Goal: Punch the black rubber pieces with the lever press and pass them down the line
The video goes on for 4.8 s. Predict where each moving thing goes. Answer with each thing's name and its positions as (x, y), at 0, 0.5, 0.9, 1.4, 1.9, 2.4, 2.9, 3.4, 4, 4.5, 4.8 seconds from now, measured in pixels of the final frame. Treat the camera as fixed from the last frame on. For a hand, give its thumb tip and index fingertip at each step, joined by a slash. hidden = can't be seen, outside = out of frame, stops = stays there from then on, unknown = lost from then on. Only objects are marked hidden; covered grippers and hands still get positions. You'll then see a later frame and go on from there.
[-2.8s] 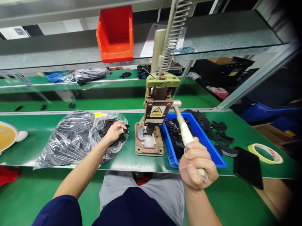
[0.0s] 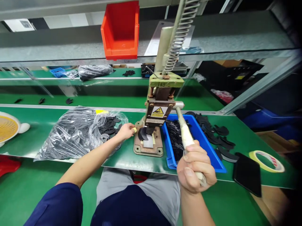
tape-wrapped press lever: (187, 137) (185, 137) (186, 137) (185, 137) (220, 129) (237, 107) stops
curved black rubber piece: (143, 132) (145, 133) (144, 134) (143, 135) (141, 136) (139, 147) (146, 167) (148, 169) (151, 171) (150, 178) (147, 187)
left hand: (137, 131)/(137, 129) (142, 134)/(142, 130) (145, 131)/(143, 130) (145, 130)/(143, 130) (144, 132)/(138, 129) (134, 146)/(137, 147) (137, 170)/(141, 172) (140, 172)/(146, 175) (140, 170)/(147, 172) (142, 178)/(147, 180) (140, 184)/(142, 188)
right hand: (186, 166)/(188, 171) (185, 165)/(188, 171) (185, 165)/(190, 172) (185, 166)/(187, 170) (217, 143)/(246, 120) (143, 148)/(142, 153) (149, 163)/(144, 160) (147, 164)/(143, 161) (150, 166)/(145, 166) (150, 171)/(148, 171) (148, 178)/(144, 179)

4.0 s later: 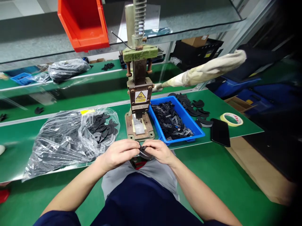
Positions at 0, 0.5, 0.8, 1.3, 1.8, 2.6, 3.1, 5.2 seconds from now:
curved black rubber piece: (145, 153) (144, 158) (143, 166) (138, 154) (137, 141) (146, 146) (147, 148) (62, 106)
left hand: (134, 155)/(141, 154) (137, 160)/(142, 161) (136, 166)/(139, 169) (131, 153)/(135, 152) (133, 144)/(134, 143) (136, 149)/(142, 146) (136, 152)/(144, 151) (64, 106)/(61, 105)
right hand: (143, 149)/(140, 151) (144, 153)/(142, 153) (143, 159)/(140, 161) (140, 150)/(138, 149) (140, 145)/(142, 142) (143, 148)/(142, 148) (144, 149)/(146, 150) unknown

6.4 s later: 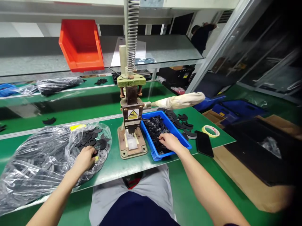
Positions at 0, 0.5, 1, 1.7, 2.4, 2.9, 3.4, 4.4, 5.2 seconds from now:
tape-wrapped press lever: (177, 102) (177, 102) (177, 102) (177, 102) (177, 102) (177, 102) (174, 119) (158, 131) (159, 130)
thin black strip: hidden (159, 138) (153, 145) (137, 176) (127, 148) (130, 136) (130, 137) hidden hidden
left hand: (93, 157)/(96, 154) (95, 151)/(95, 150) (114, 157)/(116, 154) (132, 178)/(134, 176) (125, 151)/(126, 151) (124, 140)/(129, 138) (123, 141)/(130, 138) (100, 149)/(99, 148) (103, 151)/(104, 149)
right hand: (157, 140)/(159, 137) (156, 141)/(158, 137) (154, 147)/(150, 144) (139, 179)/(135, 175) (143, 165)/(141, 162) (159, 151)/(156, 147) (201, 137)/(170, 133) (164, 156)/(166, 159) (164, 156)/(166, 159)

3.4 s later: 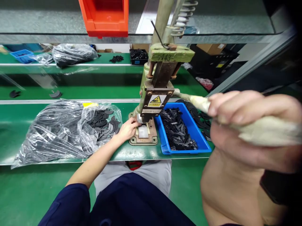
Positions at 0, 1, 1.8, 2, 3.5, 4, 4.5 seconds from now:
tape-wrapped press lever: (231, 116) (184, 125) (185, 125) (185, 125) (188, 125) stops
curved black rubber piece: hidden hidden (115, 130) (117, 125) (140, 121) stops
left hand: (133, 127)/(140, 125) (109, 130)/(109, 129) (112, 133)/(113, 131) (117, 129)/(115, 128) (136, 126)/(135, 125) unknown

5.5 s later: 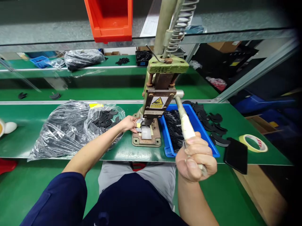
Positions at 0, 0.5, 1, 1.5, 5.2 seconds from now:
curved black rubber piece: hidden hidden (116, 128) (121, 128) (147, 123)
left hand: (141, 127)/(138, 125) (139, 123)/(135, 123) (113, 130)/(115, 127) (120, 128)/(124, 126) (142, 127)/(139, 123)

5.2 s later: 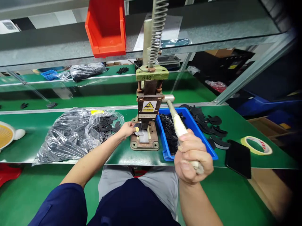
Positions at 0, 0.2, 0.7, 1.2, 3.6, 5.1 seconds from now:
tape-wrapped press lever: hidden (197, 122) (222, 96) stops
curved black rubber piece: (139, 133) (138, 133) (133, 143) (135, 148) hidden hidden
curved black rubber piece: (141, 126) (137, 128) (129, 136) (134, 142) (74, 103) (74, 103)
left hand: (139, 131)/(136, 128) (139, 131)/(135, 127) (132, 138)/(133, 134) (135, 143)/(139, 139) (102, 105)/(100, 103) (149, 160)/(151, 159)

